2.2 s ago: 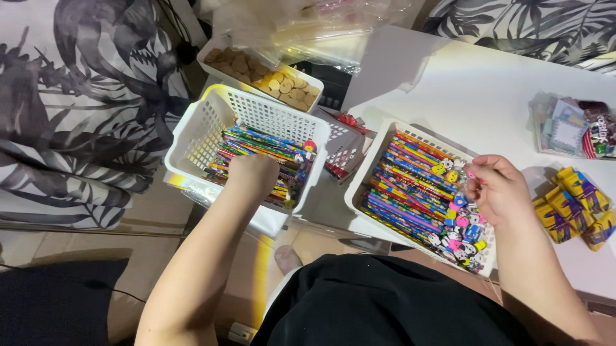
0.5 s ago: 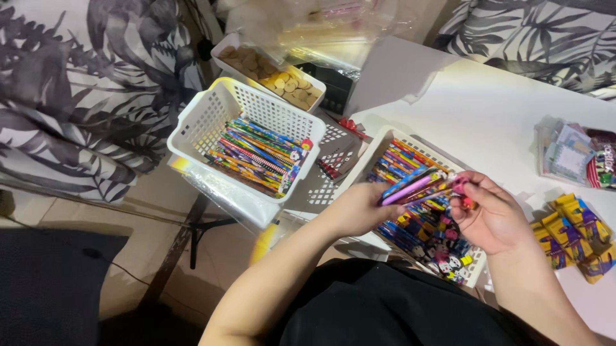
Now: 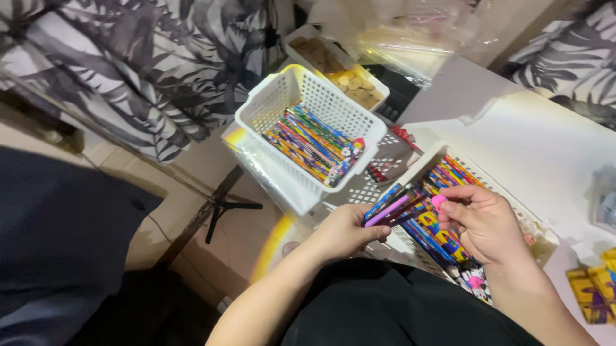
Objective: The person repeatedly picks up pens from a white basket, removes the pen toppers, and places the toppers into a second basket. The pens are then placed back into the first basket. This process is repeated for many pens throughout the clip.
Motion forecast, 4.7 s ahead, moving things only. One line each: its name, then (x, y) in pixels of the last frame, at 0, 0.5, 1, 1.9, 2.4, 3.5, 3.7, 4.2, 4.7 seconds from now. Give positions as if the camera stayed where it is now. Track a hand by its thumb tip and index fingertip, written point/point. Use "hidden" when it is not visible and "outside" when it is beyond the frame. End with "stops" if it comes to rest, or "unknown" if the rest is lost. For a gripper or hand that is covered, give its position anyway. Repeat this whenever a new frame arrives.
purple pencil: (383, 212) (360, 213) (339, 215) (219, 173) (265, 178) (304, 185) (301, 188) (320, 187) hidden
blue patterned pencil: (381, 203) (360, 203) (346, 207) (288, 184) (259, 173) (299, 173) (298, 175) (316, 183) (321, 184)
green patterned pencil: hidden hidden hidden (226, 174) hidden (311, 164) (309, 167) (326, 169) (326, 177)
red pencil: hidden hidden hidden (238, 176) (286, 165) (326, 165) (325, 168) (338, 165) (329, 170)
dark brown pencil: (406, 209) (372, 210) (343, 209) (302, 141) (290, 146) hidden hidden hidden hidden
pink pencil topper: (439, 202) (410, 193) (387, 199) (360, 174) (349, 163) stops
red and yellow round topper: hidden hidden hidden hidden (341, 137) (351, 133) (350, 135) (364, 141) (357, 153)
left hand: (388, 231)/(382, 234) (359, 227)/(352, 225) (334, 222)/(329, 220) (235, 180)/(239, 171) (280, 186)/(279, 182) (312, 192)/(312, 187) (308, 198)/(311, 193) (313, 196)/(312, 198) (307, 194)/(308, 186)
right hand: (444, 206)/(445, 195) (413, 199)/(414, 189) (384, 205)/(389, 195) (345, 155)/(352, 153) (347, 144)/(333, 138) (362, 137)/(359, 126) (356, 144)/(356, 128) (369, 153)/(372, 136) (364, 157)/(362, 145)

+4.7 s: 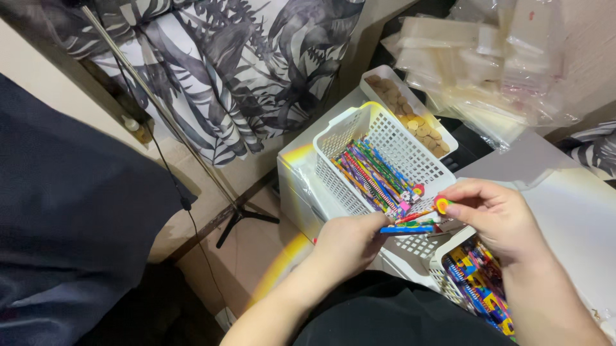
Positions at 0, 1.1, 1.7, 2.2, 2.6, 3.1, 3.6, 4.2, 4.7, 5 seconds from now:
purple pencil: hidden (302, 214) (374, 232) (438, 259) (443, 270) (444, 269) (445, 266) (403, 239) (291, 177) (296, 188)
blue patterned pencil: (402, 230) (301, 184) (387, 216) (452, 254) (459, 263) (462, 266) (466, 269) (424, 243) (297, 160) (301, 174)
green patterned pencil: (409, 224) (307, 179) (396, 222) (466, 261) (470, 271) (473, 267) (463, 260) (423, 234) (402, 151) (392, 161)
red pencil: (412, 217) (364, 196) (368, 191) (368, 191) (368, 191) hidden hidden hidden hidden hidden
red and yellow round topper: (442, 205) hidden (393, 219) stops
yellow pencil topper: (537, 275) (537, 275) (537, 275) (530, 277) (511, 260) (497, 255) (487, 253) (449, 228) (442, 169) (426, 181)
left hand: (386, 236)/(387, 228) (312, 203)/(314, 201) (395, 233)/(397, 228) (455, 276)/(454, 271) (456, 284)/(451, 284) (450, 285)/(443, 282) (440, 274)/(425, 280) (396, 242)/(402, 235) (299, 185)/(310, 165) (308, 184)/(314, 173)
right hand: (446, 210)/(445, 197) (405, 213)/(399, 217) (546, 265)/(533, 256) (530, 285)/(530, 271) (503, 268)/(507, 261) (492, 267)/(498, 259) (479, 266)/(495, 260) (446, 246)/(441, 215) (435, 177)/(443, 167) (425, 191)/(428, 176)

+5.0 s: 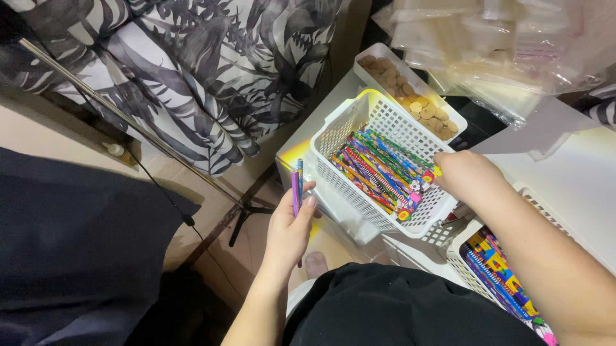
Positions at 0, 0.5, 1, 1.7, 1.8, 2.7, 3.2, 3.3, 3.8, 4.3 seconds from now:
purple pencil: (296, 204) (351, 206) (387, 216) (383, 220) (382, 220) (382, 216) (385, 217) (387, 218) (391, 216) (303, 181)
blue patterned pencil: (300, 187) (374, 200) (412, 210) (406, 213) (405, 213) (404, 202) (399, 202) (399, 205) (399, 207) (415, 137)
white cartoon topper: hidden (426, 170) (442, 185) (437, 187) (431, 184) (428, 184) (425, 188) (426, 190) (422, 194) (446, 165)
left hand: (309, 198)/(314, 184) (362, 216)/(362, 215) (392, 229)/(384, 230) (384, 235)/(381, 232) (384, 235)/(381, 231) (373, 230)/(376, 223) (366, 232)/(366, 235) (365, 231)/(368, 235) (364, 230)/(367, 231) (302, 195)/(310, 168)
right hand: (435, 182)/(437, 164) (428, 168)/(425, 164) (447, 188)/(446, 179) (439, 183)/(429, 157) (437, 182)/(425, 171) (436, 182)/(436, 178) (431, 185)/(433, 180) (431, 186)/(433, 182) (427, 194)/(428, 190) (447, 156)/(452, 153)

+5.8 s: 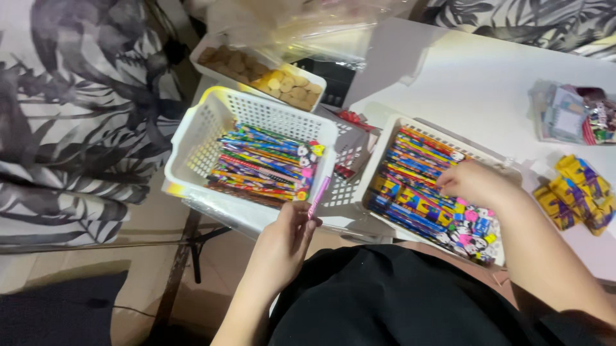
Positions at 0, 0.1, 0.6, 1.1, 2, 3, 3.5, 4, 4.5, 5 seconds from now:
cream plastic basket: (436, 192) (436, 192) (436, 192) (436, 192) (467, 177) (441, 177) stops
purple pencil: (316, 202) (339, 211) (390, 222) (420, 223) (437, 158) (397, 194) (393, 225) (350, 222) (305, 223) (291, 213)
white and red topper: hidden hidden hidden hidden hidden (434, 192) (420, 178) (372, 190) (338, 190) (330, 184)
black and white panda topper: hidden hidden hidden hidden hidden (451, 209) (437, 196) (389, 211) (357, 216) (368, 203)
left hand: (315, 222)/(310, 212) (329, 228)/(328, 219) (375, 240)/(374, 227) (417, 241)/(408, 233) (421, 180)/(415, 169) (391, 211)/(387, 197) (382, 242)/(381, 230) (339, 239)/(338, 221) (296, 243)/(297, 219) (281, 234)/(287, 206)
right hand: (444, 191)/(440, 191) (464, 197)/(449, 197) (475, 248)/(451, 227) (479, 255)/(456, 233) (451, 244)/(434, 224) (439, 199)/(437, 192) (427, 182)/(418, 174) (375, 194)/(375, 188) (340, 199)/(349, 196) (329, 194)/(339, 192)

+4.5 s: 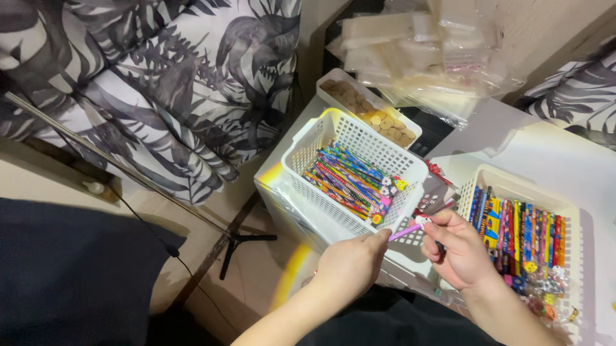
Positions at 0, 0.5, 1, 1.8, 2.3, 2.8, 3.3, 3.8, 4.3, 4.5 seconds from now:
purple pencil: (399, 234) (392, 221) (372, 180) (334, 194) stops
white and red topper: (423, 221) (417, 213) (394, 184) (370, 212) (370, 212) (370, 212) (370, 212) (370, 212) hidden hidden
black and white panda topper: (439, 247) (452, 239) (465, 231) hidden hidden hidden hidden (512, 257) (480, 219) (465, 219)
bunch of colorful pencils: hidden (515, 229) (515, 229) (515, 229) (525, 225) (541, 214) (518, 229) (456, 227) (425, 257) (422, 257)
left hand: (382, 249)/(387, 230) (374, 236)/(383, 216) (355, 178)/(372, 174) (339, 194)/(339, 192) (350, 191)/(343, 185) (485, 254)/(482, 244) (557, 254)/(534, 240) (468, 215)/(466, 223) (453, 253)/(441, 248) (452, 257)/(438, 253)
right hand: (426, 227)/(435, 227) (418, 220)/(428, 221) (464, 209)/(453, 205) (523, 241)/(529, 241) (501, 244)/(523, 246) (527, 239)/(539, 246) (504, 263)/(502, 273) (514, 246)/(499, 235) (487, 223)/(482, 210) (475, 221)/(465, 206)

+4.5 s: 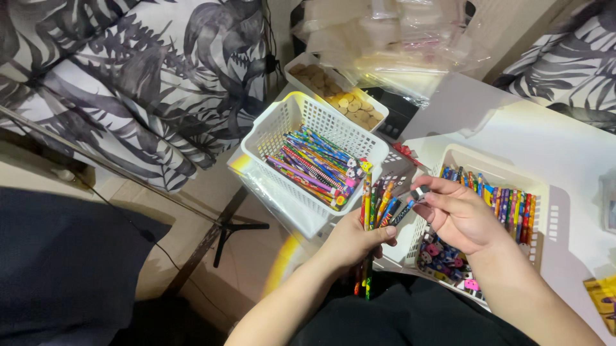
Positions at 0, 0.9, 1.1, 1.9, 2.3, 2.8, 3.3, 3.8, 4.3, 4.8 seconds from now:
black and white panda topper: (419, 193) (390, 194) (384, 196) (367, 155) hidden hidden hidden hidden hidden (337, 192)
bunch of colorful pencils: (371, 231) (342, 227) (336, 225) (239, 216) (237, 216) (239, 215) (242, 215) (280, 206) (346, 227) (359, 239)
black pencil with red lettering: (400, 213) (373, 210) (368, 212) (339, 119) (299, 181) stops
left hand: (399, 230)/(388, 227) (370, 226)/(361, 226) (363, 226)/(355, 226) (238, 191)/(250, 187) (242, 198)/(250, 189) (245, 199)/(253, 190) (250, 199)/(259, 191) (299, 203)/(304, 200) (364, 224)/(366, 222) (383, 238)/(374, 234)
right hand: (429, 195)/(419, 180) (401, 195)/(399, 189) (395, 200)/(393, 193) (371, 165)/(374, 161) (327, 201)/(333, 201) (313, 182)/(320, 183) (314, 183)/(329, 185) (427, 154)/(426, 149) (459, 239)/(451, 225) (430, 218)/(423, 205)

